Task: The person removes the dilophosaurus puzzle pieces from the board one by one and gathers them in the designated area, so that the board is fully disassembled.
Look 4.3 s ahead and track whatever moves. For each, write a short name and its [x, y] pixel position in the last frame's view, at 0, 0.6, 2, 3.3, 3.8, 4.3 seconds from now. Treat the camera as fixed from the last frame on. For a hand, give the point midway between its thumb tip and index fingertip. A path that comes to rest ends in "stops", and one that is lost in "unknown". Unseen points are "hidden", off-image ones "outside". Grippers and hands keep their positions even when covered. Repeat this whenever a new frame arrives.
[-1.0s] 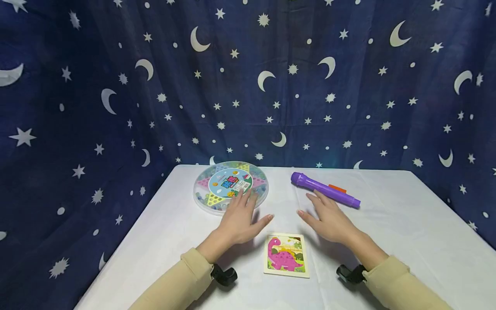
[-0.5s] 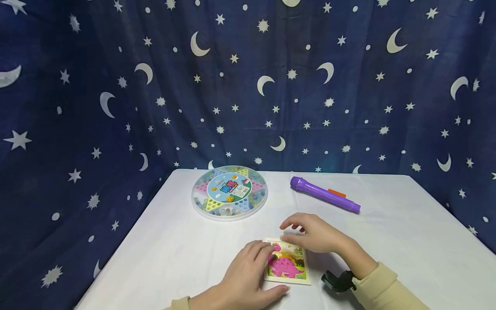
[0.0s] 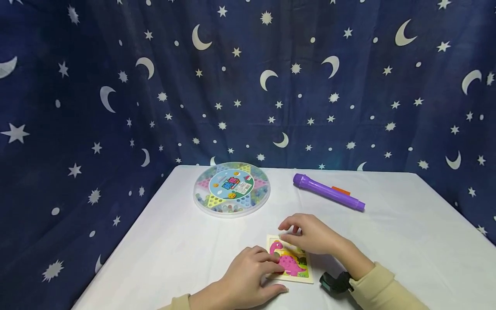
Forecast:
pink dinosaur head corner puzzle piece: [275, 245] [274, 245] [274, 243] [275, 243] [275, 239] [298, 222]
left hand: [287, 283] [285, 280] [285, 279] [288, 277] [287, 275] [288, 273]
right hand: [281, 238] [275, 249] [274, 245] [272, 243] [275, 234] [299, 221]

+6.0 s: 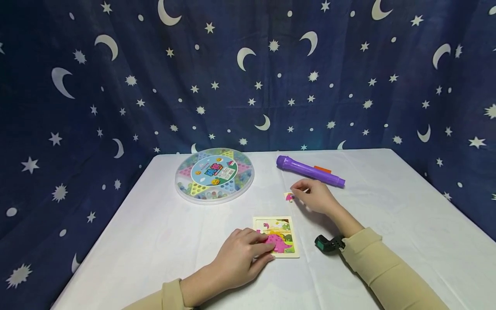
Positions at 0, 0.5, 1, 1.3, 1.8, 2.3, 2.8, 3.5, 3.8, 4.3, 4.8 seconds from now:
cream puzzle piece with pink tip: [271, 225] [266, 222] [266, 222] [266, 222] [266, 222] [266, 223] [267, 221] [268, 221] [269, 220] [277, 208] [302, 196]
right hand: [294, 192] [267, 218] [268, 221] [266, 225] [267, 225] [267, 224] [267, 222] [269, 225] [269, 224] [277, 212] [301, 196]

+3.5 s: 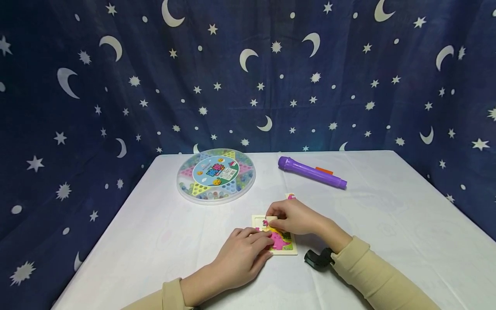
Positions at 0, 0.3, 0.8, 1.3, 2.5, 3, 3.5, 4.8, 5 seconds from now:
cream puzzle piece with pink tip: [269, 221] [270, 220] [278, 208] [303, 197] [307, 198] stops
right hand: [271, 225] [271, 224] [278, 212] [303, 197] [311, 196] [309, 195] [298, 200] [279, 222] [279, 222]

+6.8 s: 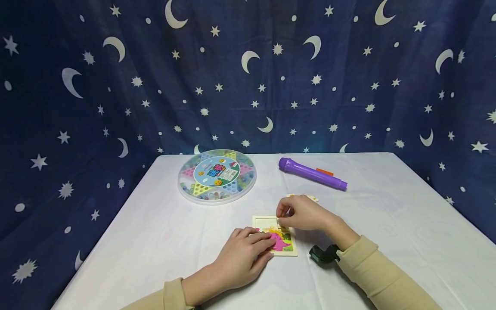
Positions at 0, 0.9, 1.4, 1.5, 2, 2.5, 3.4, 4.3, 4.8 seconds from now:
wooden dinosaur puzzle board: [274, 236] [274, 236] [274, 235] [273, 235] [274, 235] [274, 235] [269, 227] [265, 212] [265, 212]
green foliage corner puzzle piece: [284, 225] [283, 220] [296, 207] [299, 204] [321, 199] [333, 199] stops
pink and green dinosaur neck puzzle piece: hidden hidden hidden hidden hidden hidden [254, 217] [254, 217] [255, 206]
left hand: [276, 251] [277, 250] [276, 251] [276, 251] [276, 251] [276, 252] [268, 245] [249, 219] [257, 229]
right hand: [282, 222] [282, 219] [295, 207] [299, 204] [320, 197] [332, 199] [330, 196] [262, 208] [256, 207]

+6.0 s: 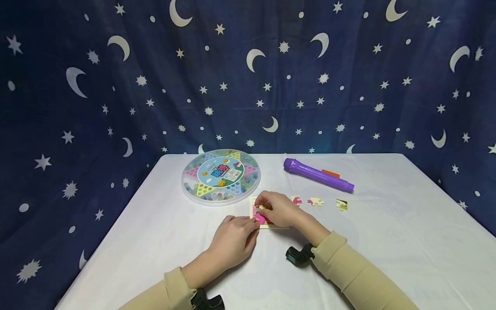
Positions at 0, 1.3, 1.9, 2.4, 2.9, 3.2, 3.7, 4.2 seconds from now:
pink and green dinosaur neck puzzle piece: [258, 210] [285, 204] [300, 212] [300, 212] hidden hidden hidden hidden
right hand: [259, 210] [288, 204] [303, 212] [299, 211] [281, 211] [271, 211] [268, 213] [266, 215]

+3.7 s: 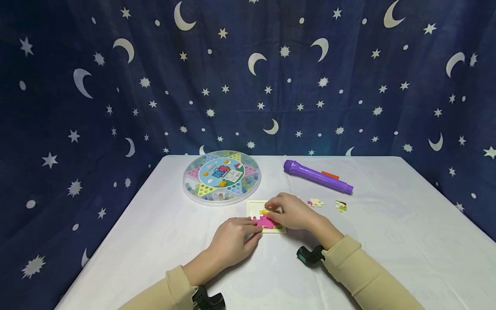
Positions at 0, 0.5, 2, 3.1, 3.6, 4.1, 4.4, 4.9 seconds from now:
pink and yellow dinosaur back puzzle piece: [265, 214] [266, 213] [267, 212] [292, 209] [319, 216] stops
right hand: [268, 213] [267, 215] [267, 213] [294, 205] [323, 211] [323, 214] [325, 215] [317, 212]

